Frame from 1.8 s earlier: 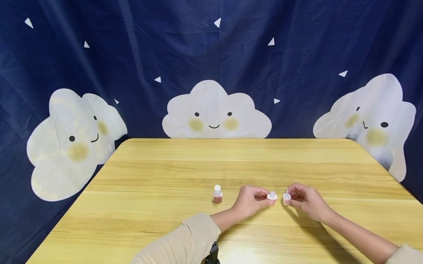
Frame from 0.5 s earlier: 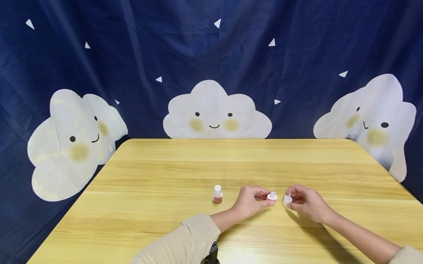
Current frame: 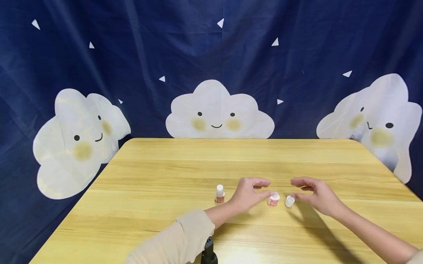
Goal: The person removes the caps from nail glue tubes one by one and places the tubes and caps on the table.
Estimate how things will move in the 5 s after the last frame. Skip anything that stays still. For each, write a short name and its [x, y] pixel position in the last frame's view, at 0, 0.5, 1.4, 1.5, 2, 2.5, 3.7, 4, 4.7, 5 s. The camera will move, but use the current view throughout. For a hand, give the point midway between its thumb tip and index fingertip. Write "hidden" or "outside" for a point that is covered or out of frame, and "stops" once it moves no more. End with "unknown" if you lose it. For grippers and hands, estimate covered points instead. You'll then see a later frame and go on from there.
left hand: [273, 189] [264, 180] [236, 177] [233, 178] [223, 184] [220, 191] [219, 197] stops
right hand: [291, 189] [286, 182] [266, 181] [264, 182] [251, 182] [238, 182] [220, 186] [219, 188] stops

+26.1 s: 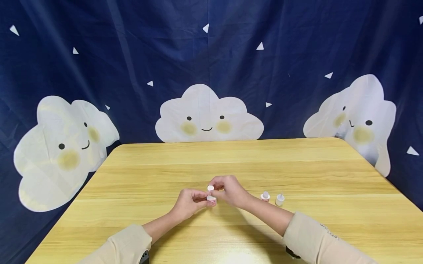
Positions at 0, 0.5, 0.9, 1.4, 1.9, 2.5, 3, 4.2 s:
white nail glue brush cap: [211, 189] [212, 189] [213, 187] [216, 188] [220, 189] [224, 192] stops
right hand: [208, 194] [209, 192] [210, 193] [213, 192] [217, 192] [222, 198] stops

